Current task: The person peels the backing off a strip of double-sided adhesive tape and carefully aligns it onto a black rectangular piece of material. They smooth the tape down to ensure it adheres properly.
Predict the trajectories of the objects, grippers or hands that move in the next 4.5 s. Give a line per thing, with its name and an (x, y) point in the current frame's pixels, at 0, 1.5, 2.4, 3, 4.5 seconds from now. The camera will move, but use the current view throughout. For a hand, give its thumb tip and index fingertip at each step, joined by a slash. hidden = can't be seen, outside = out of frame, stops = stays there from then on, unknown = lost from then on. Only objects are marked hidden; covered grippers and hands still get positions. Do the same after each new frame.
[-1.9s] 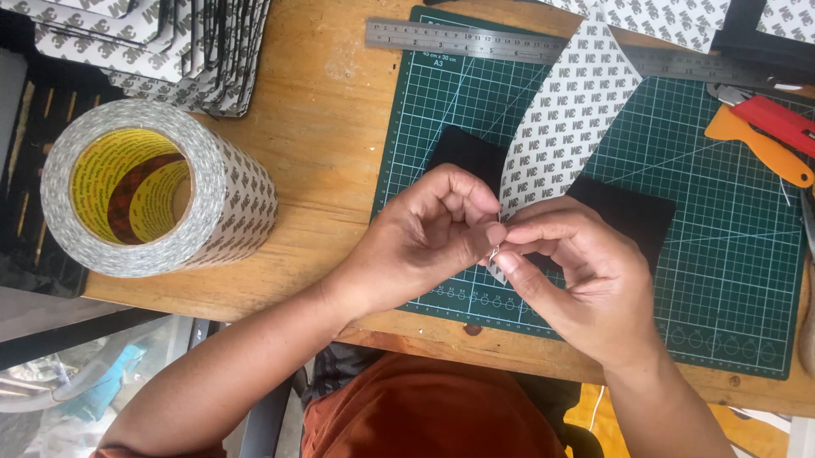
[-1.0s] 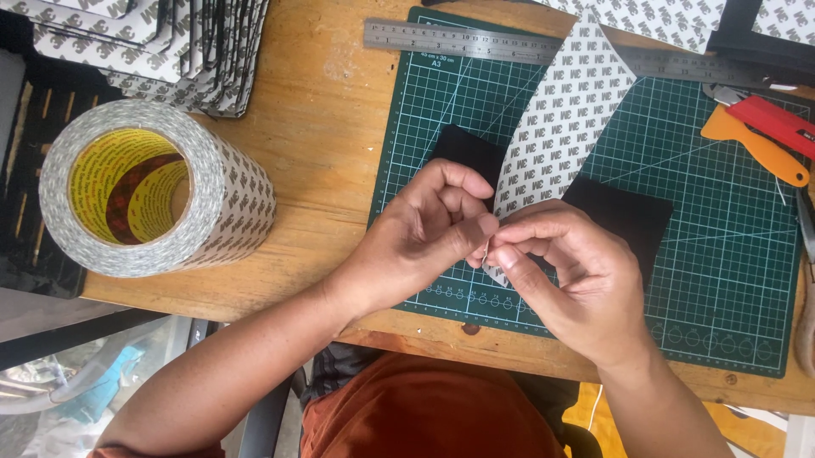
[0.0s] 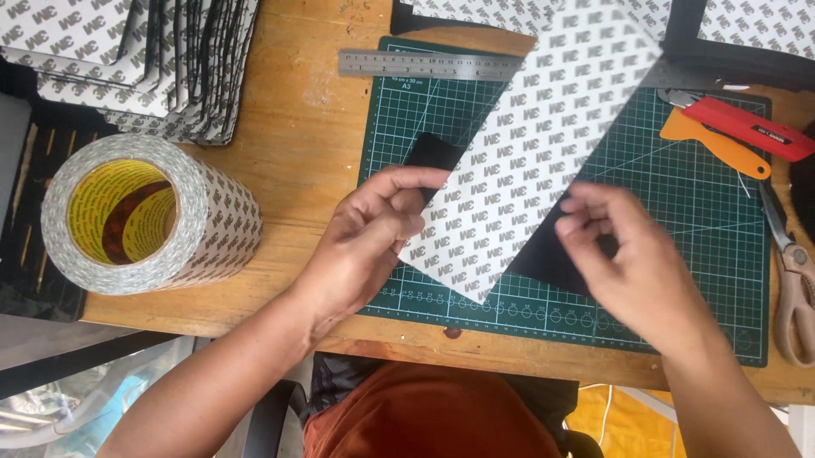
white 3M-printed tape strip: (528, 150) (536, 269) (533, 282) (526, 292) (528, 291)
left hand: (418, 223)/(447, 183) (505, 200)/(519, 183) (511, 232)/(527, 161) (507, 227)/(518, 166) (505, 232)/(529, 171)
right hand: (564, 239)/(568, 194) (597, 188)/(612, 165) (531, 210)/(538, 194) (531, 219)/(529, 206) (542, 221)/(536, 209)

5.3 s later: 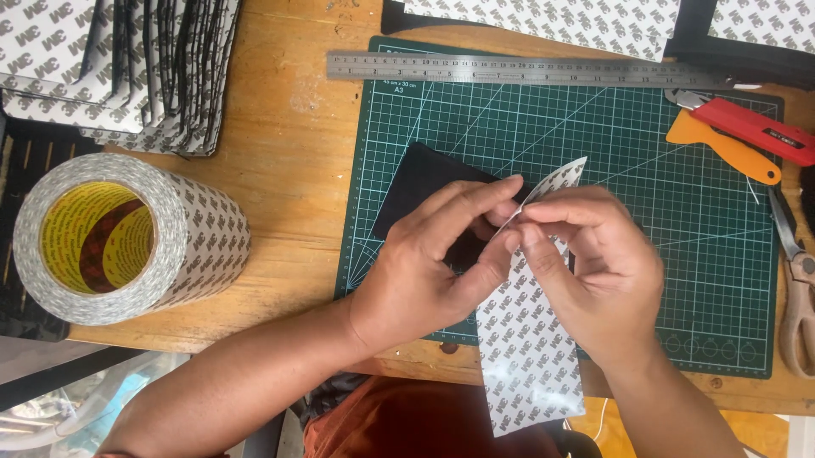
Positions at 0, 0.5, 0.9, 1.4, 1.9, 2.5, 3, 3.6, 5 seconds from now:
white 3M-printed tape strip: (527, 303) (539, 300) (541, 300) (538, 301) (536, 309) (534, 317) (530, 323) (520, 325) (514, 327)
left hand: (514, 241)/(516, 182) (500, 214)/(511, 217) (499, 208)/(503, 219) (491, 208)/(494, 218) (481, 212)/(485, 227) (489, 223)/(488, 240) (492, 229)/(497, 251) (497, 231)/(501, 255) (501, 237)/(499, 266)
right hand: (524, 237)/(532, 214) (507, 231)/(527, 220) (502, 236)/(520, 222) (495, 242)/(511, 228) (490, 257)/(506, 236) (485, 265)/(502, 244) (509, 257)/(517, 241) (498, 261)/(513, 242) (498, 270)/(510, 252)

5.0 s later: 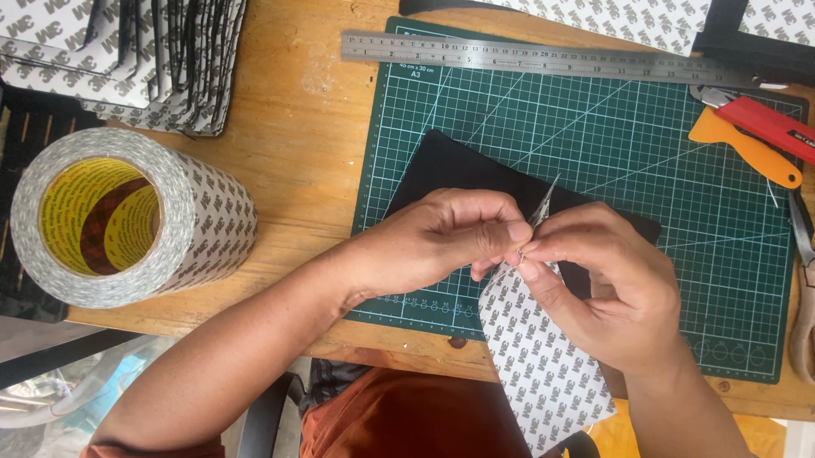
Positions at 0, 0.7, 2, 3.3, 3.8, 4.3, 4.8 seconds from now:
white 3M-printed tape strip: (532, 327) (531, 328) (530, 326) (529, 325) (538, 319) (549, 303) (555, 299)
left hand: (524, 234)/(519, 264) (524, 237)/(518, 267) (522, 241)/(523, 270) (509, 247)/(512, 269) (507, 226)/(507, 249) (528, 235)/(538, 214) (527, 227)/(537, 207)
right hand: (516, 267)/(531, 249) (518, 267)/(527, 255) (515, 273)/(530, 256) (507, 274)/(527, 258) (520, 261)/(560, 222) (538, 223)/(564, 210) (542, 203)/(562, 205)

